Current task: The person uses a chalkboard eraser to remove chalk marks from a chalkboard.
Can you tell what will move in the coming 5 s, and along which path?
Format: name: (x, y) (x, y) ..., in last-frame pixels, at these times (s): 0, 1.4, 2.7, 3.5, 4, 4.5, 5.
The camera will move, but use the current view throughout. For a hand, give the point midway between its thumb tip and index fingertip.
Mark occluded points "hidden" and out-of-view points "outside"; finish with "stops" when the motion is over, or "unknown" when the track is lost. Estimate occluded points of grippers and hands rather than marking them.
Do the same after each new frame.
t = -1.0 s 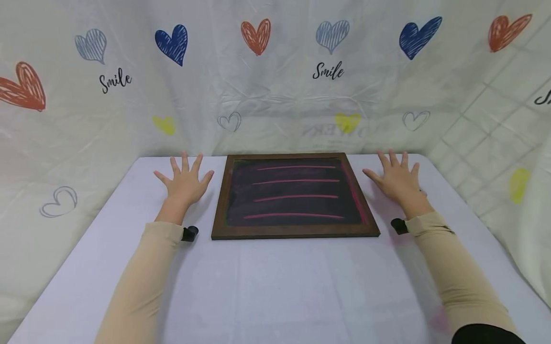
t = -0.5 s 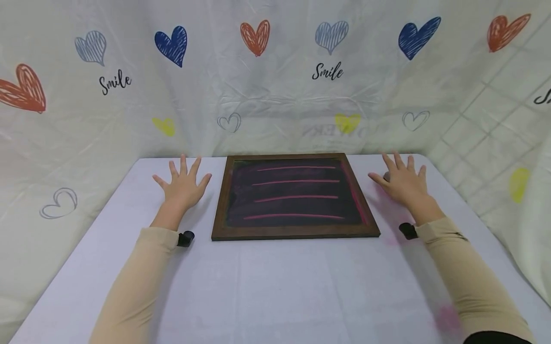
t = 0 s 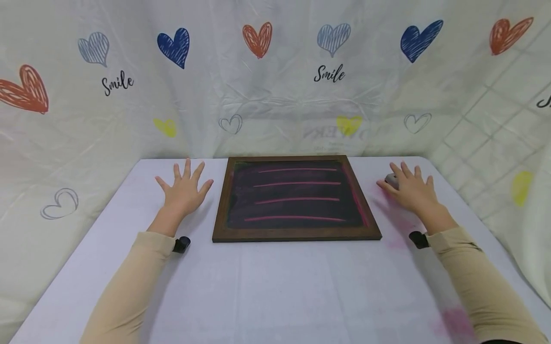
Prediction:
gray chalkboard eraser: (395, 183) (399, 185) (393, 180) (367, 183) (347, 193) (345, 197) (340, 199)
left hand: (214, 171) (234, 196) unknown
right hand: (393, 171) (403, 181) (399, 174) (373, 180) (355, 193) (352, 197) (347, 200)

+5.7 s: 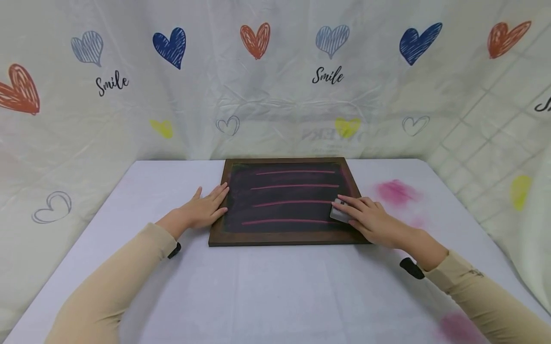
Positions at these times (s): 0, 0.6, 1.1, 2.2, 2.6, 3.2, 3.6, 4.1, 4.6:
gray chalkboard eraser: (342, 211) (341, 218) (336, 218) (285, 220) (257, 220) (237, 222) (279, 217) (330, 214) (308, 212)
right hand: (349, 213) (349, 221) (344, 222) (290, 224) (261, 225) (244, 227) (284, 222) (336, 218) (314, 217)

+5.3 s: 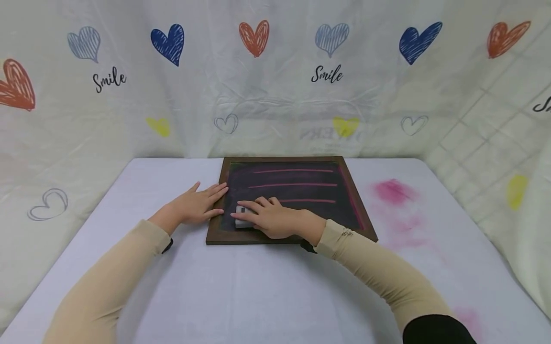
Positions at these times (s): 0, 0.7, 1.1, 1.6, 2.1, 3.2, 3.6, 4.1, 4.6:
gray chalkboard eraser: (245, 217) (291, 215) (321, 214) (290, 215) (250, 218) (325, 206) (288, 206) (242, 214) (252, 214)
right hand: (251, 221) (297, 221) (326, 219) (295, 221) (256, 224) (329, 210) (294, 211) (248, 219) (258, 218)

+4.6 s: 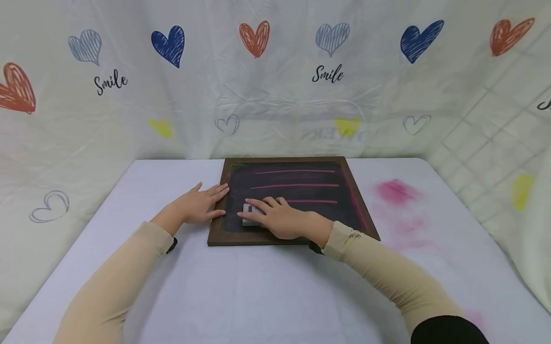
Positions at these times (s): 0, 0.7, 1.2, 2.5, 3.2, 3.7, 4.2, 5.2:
gray chalkboard eraser: (252, 215) (324, 205) (334, 201) (272, 199) (244, 201) (271, 199) (320, 198) (264, 201)
right hand: (259, 220) (329, 210) (340, 205) (277, 204) (250, 206) (276, 204) (326, 202) (269, 205)

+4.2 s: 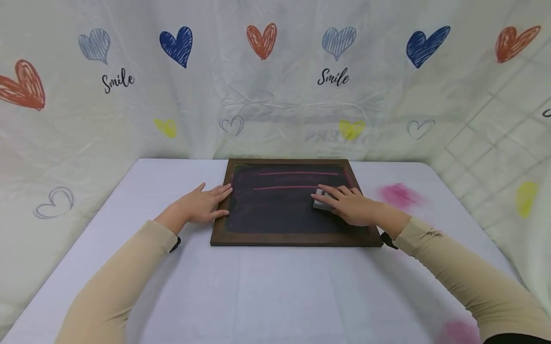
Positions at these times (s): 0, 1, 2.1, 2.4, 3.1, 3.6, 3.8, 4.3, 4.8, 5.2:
gray chalkboard eraser: (324, 200) (268, 202) (307, 201) (325, 201) (250, 207) (256, 208) (285, 198) (337, 188) (350, 183) (347, 183)
right hand: (329, 204) (273, 206) (312, 205) (329, 204) (255, 212) (262, 213) (290, 201) (343, 189) (357, 184) (354, 184)

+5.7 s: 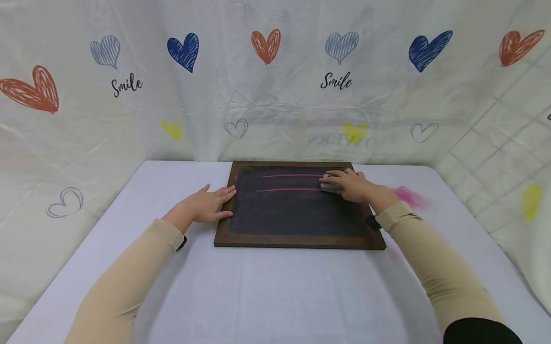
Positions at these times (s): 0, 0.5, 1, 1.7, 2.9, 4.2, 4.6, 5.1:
gray chalkboard eraser: (331, 183) (302, 183) (261, 186) (288, 182) (251, 196) (281, 195) (278, 202) (323, 180)
right hand: (336, 185) (307, 184) (265, 188) (294, 186) (258, 199) (288, 199) (285, 205) (326, 180)

